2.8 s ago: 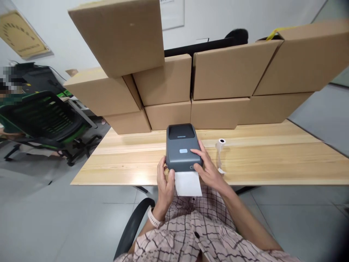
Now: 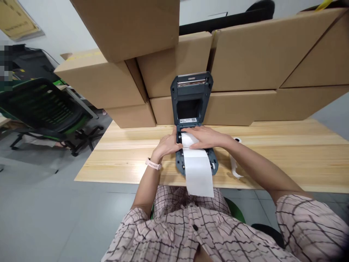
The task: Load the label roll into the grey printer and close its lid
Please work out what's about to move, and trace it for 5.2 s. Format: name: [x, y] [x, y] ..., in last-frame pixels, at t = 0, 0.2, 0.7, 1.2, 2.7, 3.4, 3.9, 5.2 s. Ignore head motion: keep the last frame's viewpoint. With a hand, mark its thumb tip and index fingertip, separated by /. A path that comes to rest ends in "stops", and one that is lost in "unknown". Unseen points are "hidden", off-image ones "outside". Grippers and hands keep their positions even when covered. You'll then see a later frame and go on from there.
grey label printer: [194, 135] [194, 135] [193, 137] [193, 137] [193, 136] [193, 136] [193, 137] [197, 145]
large white label roll: [190, 139] [190, 140] [225, 118] [216, 126] stops
small white paper roll: [238, 141] [238, 141] [238, 141] [238, 141] [192, 147] stops
left hand: [180, 145]/[178, 127] [180, 145]/[176, 127] [179, 146]/[175, 126] [179, 145]/[176, 126] [184, 144]/[177, 127] [187, 142]/[177, 126] [185, 139]/[176, 126] [188, 180]/[192, 185]
right hand: [189, 146]/[182, 131] [191, 148]/[177, 128] [221, 119]/[218, 99] [234, 132]/[230, 117] [196, 168]/[190, 161] [196, 168]/[190, 162] [229, 81]/[224, 69] [211, 154]/[200, 148]

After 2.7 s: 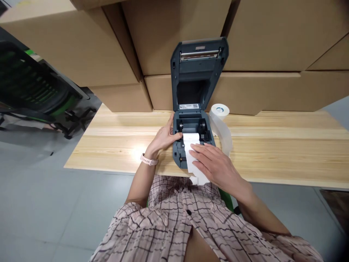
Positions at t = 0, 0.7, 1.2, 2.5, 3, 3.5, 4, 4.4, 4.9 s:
grey label printer: [193, 125] [192, 126] [192, 126] [196, 136] [196, 137] [196, 139] [195, 127] [193, 123] [194, 121]
left hand: [182, 134]/[175, 113] [186, 132]/[175, 113] [184, 129]/[174, 113] [184, 173]/[188, 178] [205, 173]/[200, 185] [159, 144]/[167, 150] [184, 127]/[175, 111] [185, 132]/[176, 112] [184, 133]/[176, 113]
right hand: [194, 161]/[187, 154] [194, 161]/[187, 154] [254, 52]/[248, 33] [212, 147]/[201, 140] [211, 149]/[199, 142] [205, 165]/[198, 142] [231, 84]/[240, 38] [204, 91]/[205, 73] [189, 135]/[185, 136]

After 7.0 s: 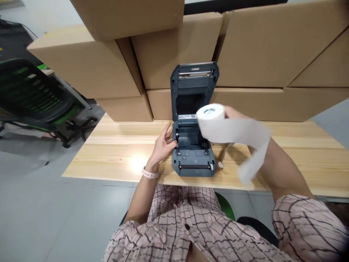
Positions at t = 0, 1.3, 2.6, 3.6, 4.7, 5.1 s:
grey label printer: [192, 132] [190, 131] [200, 139] [196, 143] [194, 150] [194, 149]
large white label roll: [211, 120] [191, 138] [191, 138] hidden hidden hidden
left hand: [178, 142]/[170, 122] [179, 141]/[174, 123] [180, 190]/[190, 181] [186, 158]/[170, 139] [195, 196]/[188, 204] [186, 175]/[171, 155]
right hand: [209, 126]/[204, 120] [186, 180]/[180, 160] [244, 102]/[212, 98] [208, 159]/[216, 137] [199, 164]/[194, 154] [193, 167]/[191, 154]

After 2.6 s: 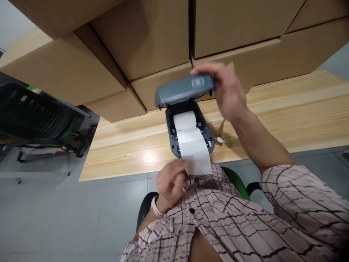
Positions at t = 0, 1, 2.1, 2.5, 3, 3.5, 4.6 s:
grey label printer: [187, 118] [188, 124] [187, 132] [187, 130] [186, 128] stops
left hand: [180, 172]/[186, 161] [181, 141]/[164, 127] [196, 174]/[193, 183] [185, 157]/[167, 142] [189, 156]/[168, 140] [175, 155]/[167, 141] [171, 158]/[166, 140]
right hand: [223, 65]/[191, 71] [203, 137]/[209, 114] [194, 144]/[189, 136] [188, 148]/[186, 136] [188, 147]/[188, 139] [212, 146]/[210, 128] [208, 152]/[213, 127]

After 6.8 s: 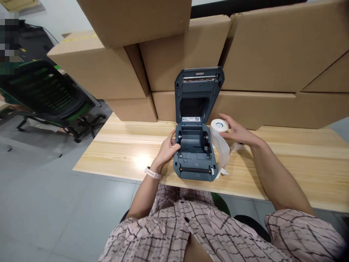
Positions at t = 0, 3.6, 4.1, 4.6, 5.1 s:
grey label printer: [194, 135] hidden [193, 140] [195, 144] [195, 147]
right hand: [216, 134]/[218, 114] [190, 172]/[184, 165] [200, 197]/[188, 176] unknown

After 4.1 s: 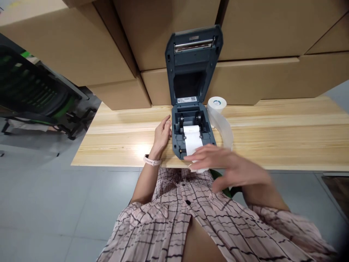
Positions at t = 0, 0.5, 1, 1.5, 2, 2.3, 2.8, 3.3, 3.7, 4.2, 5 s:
grey label printer: [191, 118] [192, 124] [193, 128] [193, 128] [193, 127] [192, 129] [195, 124] [192, 116] stops
small white paper roll: [191, 130] [191, 130] [191, 130] [191, 130] [191, 130] [191, 130] [191, 130] [191, 130] [190, 129] [283, 112] [237, 120]

